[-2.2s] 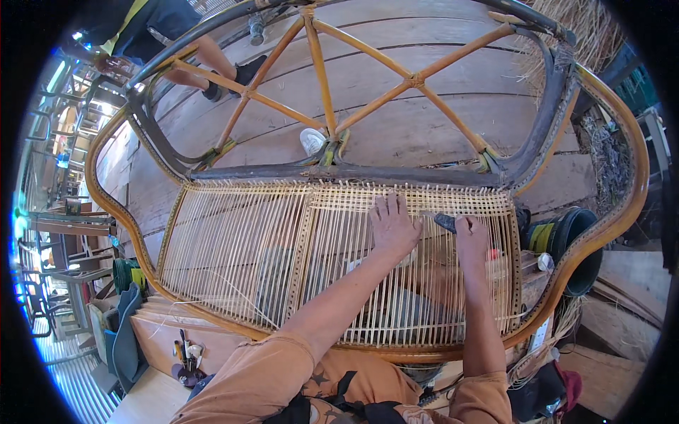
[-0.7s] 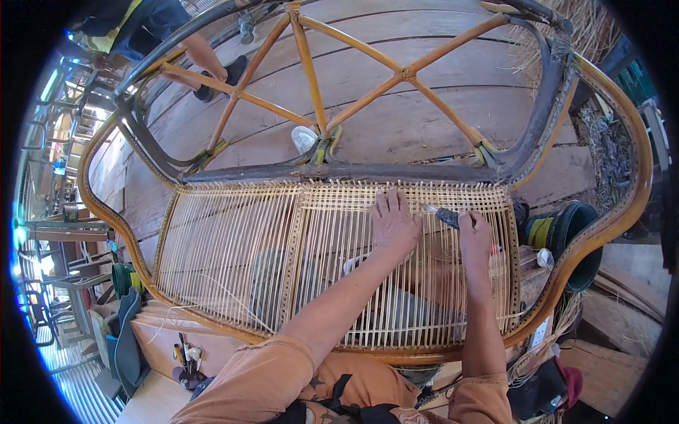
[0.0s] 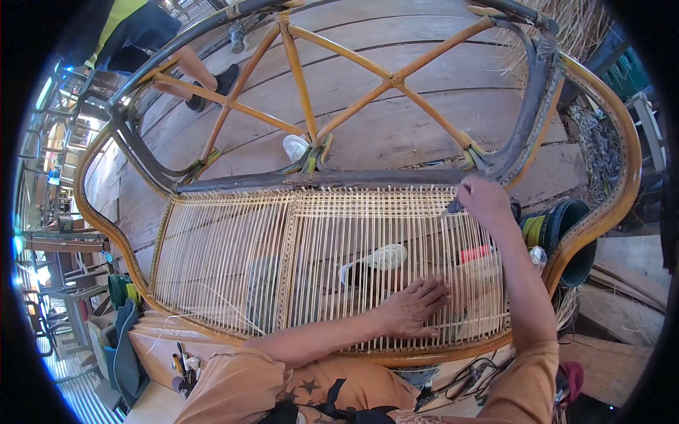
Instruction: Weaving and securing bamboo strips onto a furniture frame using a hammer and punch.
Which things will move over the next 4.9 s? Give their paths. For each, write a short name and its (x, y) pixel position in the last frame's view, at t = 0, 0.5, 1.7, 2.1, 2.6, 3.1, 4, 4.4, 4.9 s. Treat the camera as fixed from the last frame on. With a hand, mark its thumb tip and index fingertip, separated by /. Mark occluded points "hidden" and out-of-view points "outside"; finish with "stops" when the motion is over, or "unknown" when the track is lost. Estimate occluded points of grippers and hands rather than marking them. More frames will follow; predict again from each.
dark-handled knife: (453, 208) (430, 232) (449, 220) (463, 213) (461, 216) (462, 222) (471, 196) (463, 212) (437, 195)
left hand: (437, 333)/(446, 293) (437, 334)/(445, 295) (429, 221)/(408, 196) (448, 254)/(437, 223) (451, 265)/(443, 232) (451, 265)/(442, 233) (461, 312)/(460, 276) (465, 313)/(466, 279) (431, 302)/(433, 272)
right hand: (462, 195)/(469, 200) (434, 205)/(444, 208) (467, 214)/(466, 218) (483, 209)/(482, 214) (480, 213)/(478, 219) (482, 218)/(480, 223) (473, 195)/(480, 197) (471, 196)/(476, 194) (441, 188)/(453, 185)

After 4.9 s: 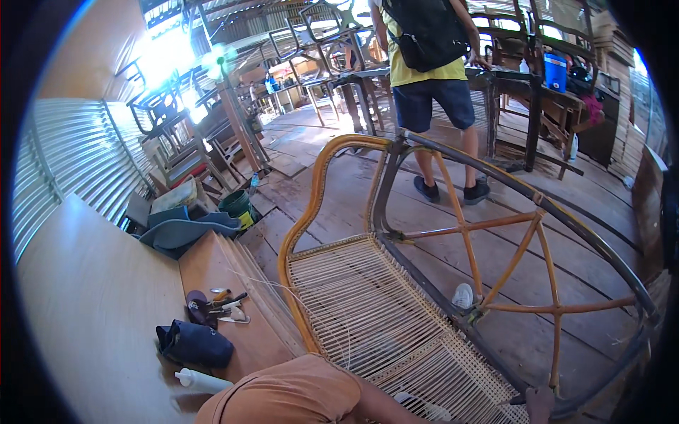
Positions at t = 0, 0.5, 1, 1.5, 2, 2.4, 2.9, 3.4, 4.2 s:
dark-handled knife: (516, 400) (511, 389) (496, 385) (482, 387) (491, 382) (524, 411) (521, 407) (508, 399) (499, 390)
right hand: (523, 396)/(528, 401) (513, 385)/(516, 387) (505, 377)/(511, 386) (494, 380)/(494, 385) (504, 382)/(505, 383) (536, 418)/(539, 417) (527, 409)/(527, 416) (517, 400)/(516, 406) (515, 388)/(512, 392)

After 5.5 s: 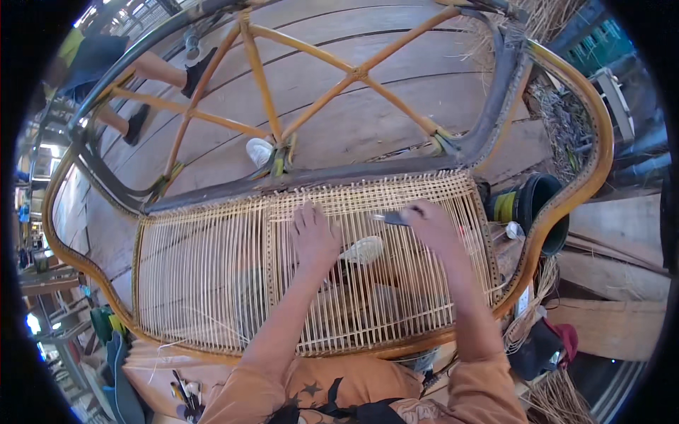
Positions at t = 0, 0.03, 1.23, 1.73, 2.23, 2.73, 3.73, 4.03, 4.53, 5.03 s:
dark-handled knife: (390, 217) (408, 220) (473, 203) (471, 207) (502, 334) hidden hidden hidden hidden hidden
long thin bamboo strip: hidden hidden hidden hidden hidden hidden hidden hidden (294, 268) (365, 233)
left hand: (348, 228)/(328, 207) (358, 233)/(339, 210) (447, 236)/(433, 210) (449, 227)/(437, 203) (440, 237)/(432, 210) (443, 334)/(440, 317) (398, 345)/(393, 307) (334, 345)/(328, 323) (230, 300)/(231, 287) (159, 337)/(155, 331)
right hand: (409, 209)/(413, 213) (425, 211)/(428, 214) (487, 195)/(489, 193) (487, 204)/(489, 201) (490, 343)/(490, 338) (448, 283)/(448, 280) (375, 215)/(383, 203) (431, 227)/(430, 217) (462, 203)/(460, 188) (451, 189)/(448, 180)

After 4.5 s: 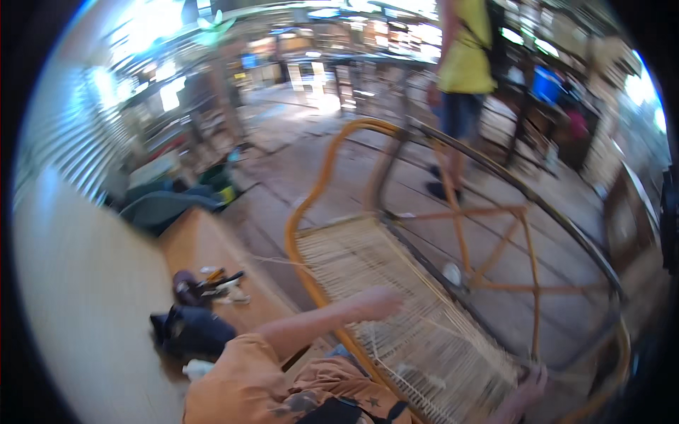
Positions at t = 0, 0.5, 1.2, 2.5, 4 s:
long thin bamboo strip: (451, 334) (506, 341) (462, 376) (462, 382) (422, 379)
left hand: (399, 311)/(399, 307) (343, 266)/(339, 261) (457, 378)/(457, 375) (459, 382)/(457, 381) (405, 374)/(399, 376)
right hand: (536, 366)/(537, 363) (540, 354)/(541, 350) outside (475, 421)/(469, 414) (470, 394)/(467, 394)

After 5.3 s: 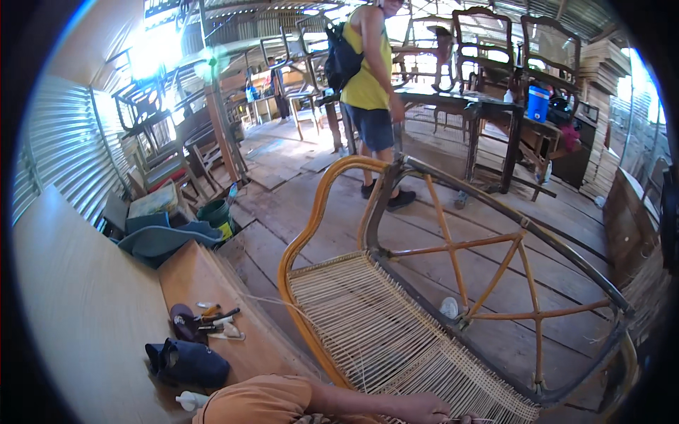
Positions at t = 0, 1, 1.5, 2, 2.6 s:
long thin bamboo strip: (456, 419) (391, 386) (366, 370) (435, 378) (445, 413)
left hand: outside/(446, 422) (373, 387)/(366, 384) (315, 320)/(313, 319) (437, 375)/(442, 367) (440, 413)/(438, 405)
right hand: (469, 419)/(465, 418) outside unknown

